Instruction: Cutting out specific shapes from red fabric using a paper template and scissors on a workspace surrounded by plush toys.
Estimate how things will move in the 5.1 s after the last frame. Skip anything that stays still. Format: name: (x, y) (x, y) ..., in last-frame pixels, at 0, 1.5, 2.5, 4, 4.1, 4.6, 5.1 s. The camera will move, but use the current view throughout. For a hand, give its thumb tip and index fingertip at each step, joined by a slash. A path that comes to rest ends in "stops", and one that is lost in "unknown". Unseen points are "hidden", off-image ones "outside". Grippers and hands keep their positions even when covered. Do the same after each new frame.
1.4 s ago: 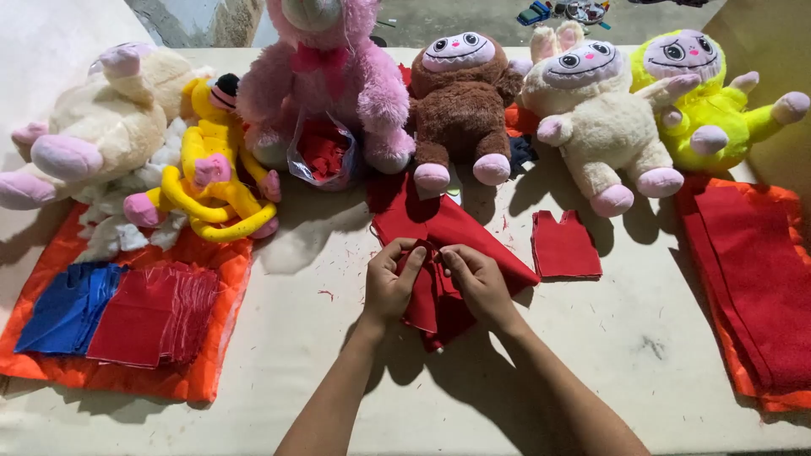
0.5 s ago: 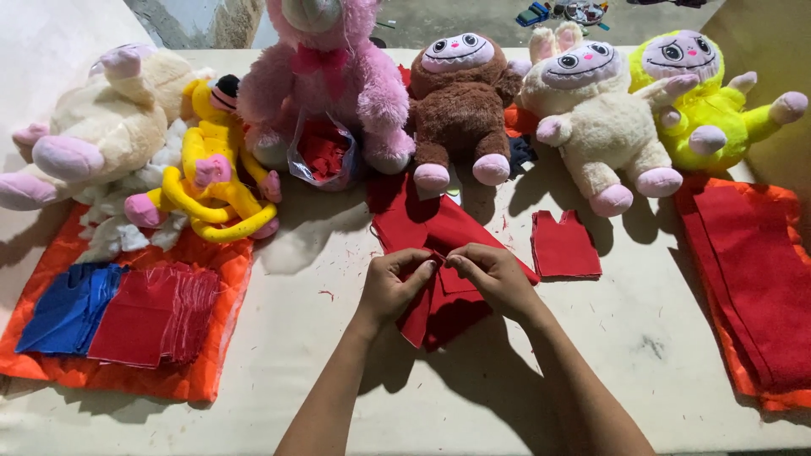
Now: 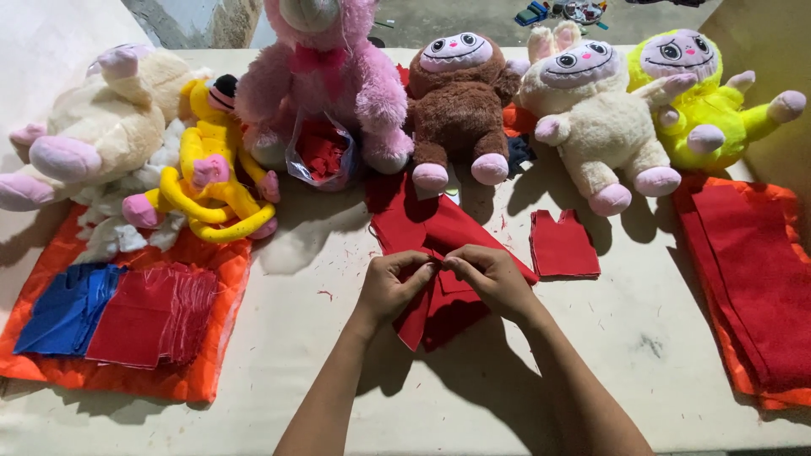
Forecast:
black thread snips: (438, 262) (440, 266) (440, 268) (464, 238) (454, 246) (470, 235) (470, 239)
vest-shaped red fabric cutout: (416, 305) (412, 311) (410, 311) (429, 273) (423, 273) (422, 270) (424, 256)
left hand: (434, 267)/(442, 264) (435, 276)/(440, 272) (434, 277)/(441, 274) (430, 258)/(425, 248) (424, 251)/(422, 246) (419, 248)/(420, 247) (446, 272)/(431, 268)
right hand: (448, 256)/(440, 267) (451, 262)/(443, 273) (452, 264)/(443, 275) (448, 243)/(442, 245) (425, 267)/(433, 244) (455, 240)/(449, 241) (455, 241)/(449, 249)

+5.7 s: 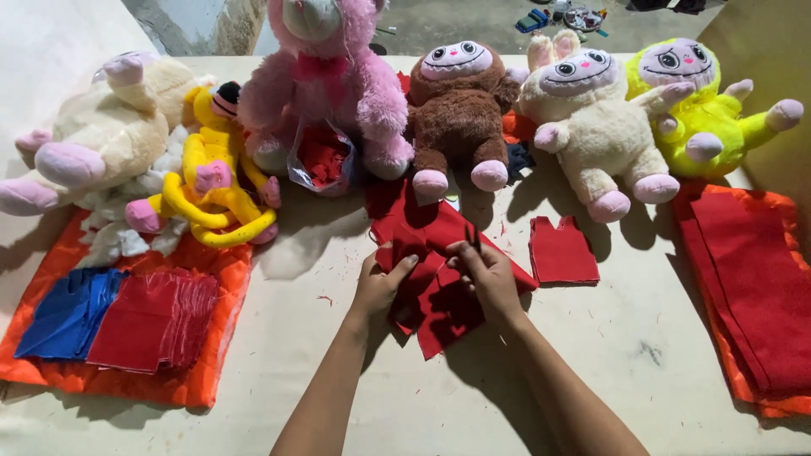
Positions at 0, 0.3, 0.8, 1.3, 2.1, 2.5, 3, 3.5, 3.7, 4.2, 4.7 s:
black thread snips: (474, 241) (452, 259) (451, 262) (457, 259) (448, 255) (443, 252) (443, 264) (451, 268) (454, 269) (450, 275) (450, 276)
left hand: (423, 255)/(418, 253) (436, 266)/(422, 256) (410, 239)/(405, 241) (427, 257)/(410, 225) (410, 259)/(415, 236) (409, 273)/(417, 265) (418, 261)/(412, 235) (422, 263)/(410, 234) (422, 263)/(402, 228) (424, 266)/(391, 221) (423, 266)/(386, 220)
right hand: (462, 243)/(451, 249) (429, 267)/(429, 267) (433, 274)/(432, 276) (435, 265)/(437, 266) (435, 259)/(430, 263) (450, 235)/(442, 271) (452, 257)/(439, 258) (457, 261)/(447, 260) (460, 261)/(450, 261) (454, 268)/(446, 267) (453, 270)/(444, 271)

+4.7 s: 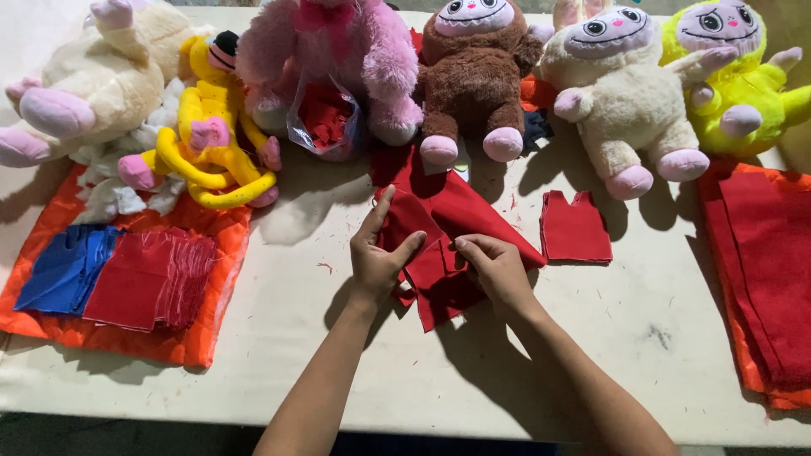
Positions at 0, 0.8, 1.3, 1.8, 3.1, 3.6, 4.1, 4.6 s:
vest-shaped red fabric cutout: (412, 227) (416, 227) (420, 230) (423, 231) (426, 231) stops
left hand: (427, 236)/(390, 186) (432, 242)/(397, 188) (439, 247)/(405, 191) (442, 249)/(409, 192) (446, 250)/(411, 193) (446, 250)/(411, 194) (445, 250)/(411, 193) (451, 256)/(418, 198)

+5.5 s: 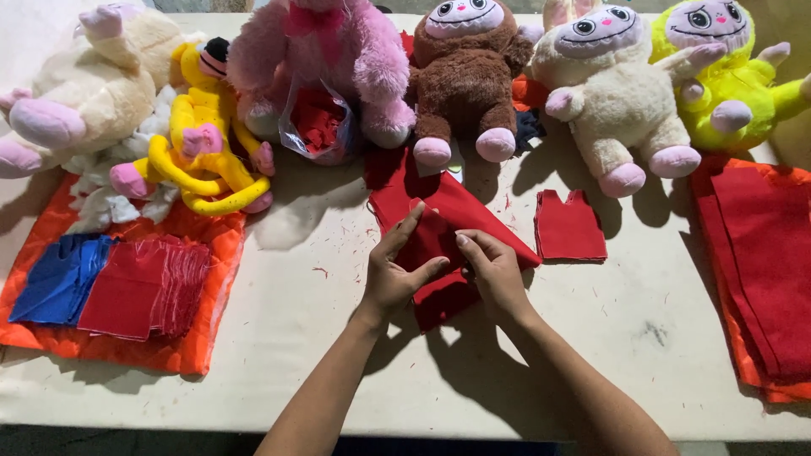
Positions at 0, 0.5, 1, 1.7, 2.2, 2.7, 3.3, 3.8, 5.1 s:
black thread snips: (459, 244) (459, 244) (460, 237) (454, 249) (454, 249) (455, 248) (456, 247) (463, 234) (448, 260)
vest-shaped red fabric cutout: (430, 241) (430, 240) (432, 244) (424, 251) (416, 248) (422, 253) (419, 256) (425, 254) (425, 300)
left hand: (450, 263)/(420, 203) (448, 264)/(419, 203) (451, 268)/(426, 206) (444, 278)/(431, 210) (430, 274)/(415, 205) (440, 284)/(430, 212) (437, 265)/(411, 203) (407, 211)/(424, 233) (433, 269)/(433, 216)
right hand: (460, 235)/(450, 236) (460, 236)/(451, 237) (464, 234)/(455, 233) (459, 240)/(447, 241) (461, 241)/(449, 243) (463, 241)/(450, 241) (441, 256)/(440, 245) (447, 246)/(456, 250) (458, 253)/(451, 257)

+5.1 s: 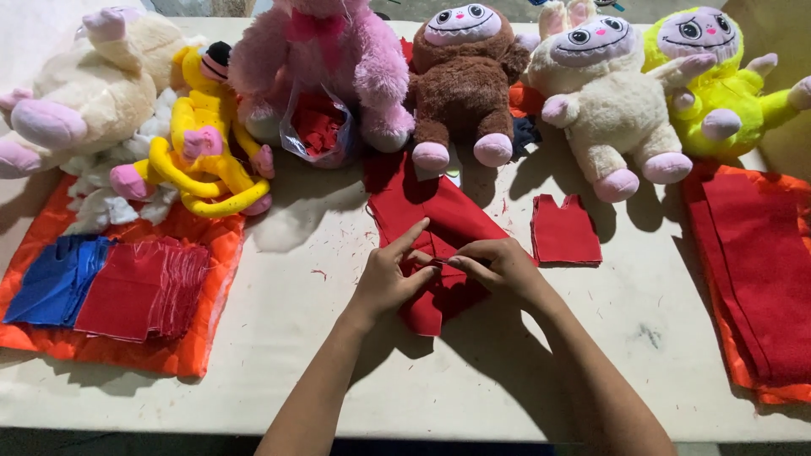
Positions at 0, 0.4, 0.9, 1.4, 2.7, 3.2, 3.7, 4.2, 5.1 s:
large red fabric sheet: (444, 224) (444, 224) (442, 224) (445, 223) (437, 209) (442, 208) (443, 229) stops
black thread snips: (446, 262) (448, 258) (449, 259) (439, 264) (475, 234) (475, 233) (490, 229) (483, 228) (578, 196)
vest-shaped red fabric cutout: (423, 301) (423, 301) (422, 304) (423, 305) (451, 245) (433, 237) (449, 227) (430, 229) (536, 216)
left hand: (431, 271)/(431, 218) (433, 272)/(431, 217) (430, 276)/(430, 216) (431, 278)/(430, 217) (443, 260)/(428, 214) (427, 236)/(433, 223) (426, 240)/(418, 205) (410, 244)/(412, 224) (417, 234)/(429, 222)
right hand: (456, 255)/(449, 260) (459, 251)/(453, 262) (458, 251)/(450, 257) (451, 256)/(445, 262) (464, 245)/(463, 250) (452, 241)/(461, 254) (465, 230)/(474, 244) (460, 236)/(460, 219) (558, 204)/(556, 205)

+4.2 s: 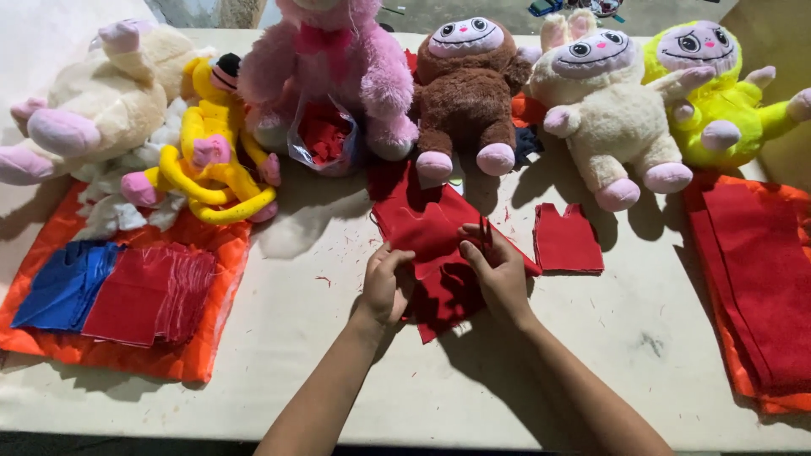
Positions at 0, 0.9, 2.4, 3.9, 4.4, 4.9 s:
large red fabric sheet: (437, 222) (437, 222) (437, 222) (450, 260) (435, 148) (396, 199)
black thread snips: (485, 236) (579, 204) (600, 221) (506, 262) (544, 227) (520, 244)
vest-shaped red fabric cutout: (433, 237) (538, 224) (565, 235) (579, 241) stops
left hand: (413, 251)/(415, 232) (420, 241)/(432, 230) (426, 252)/(437, 238) (450, 245)/(442, 204) (397, 137)/(407, 122) (345, 166)/(339, 159)
right hand: (462, 244)/(462, 226) (559, 212)/(557, 213) (598, 226)/(604, 219) (493, 264)/(474, 258) (528, 210)/(528, 205) (505, 224)/(495, 219)

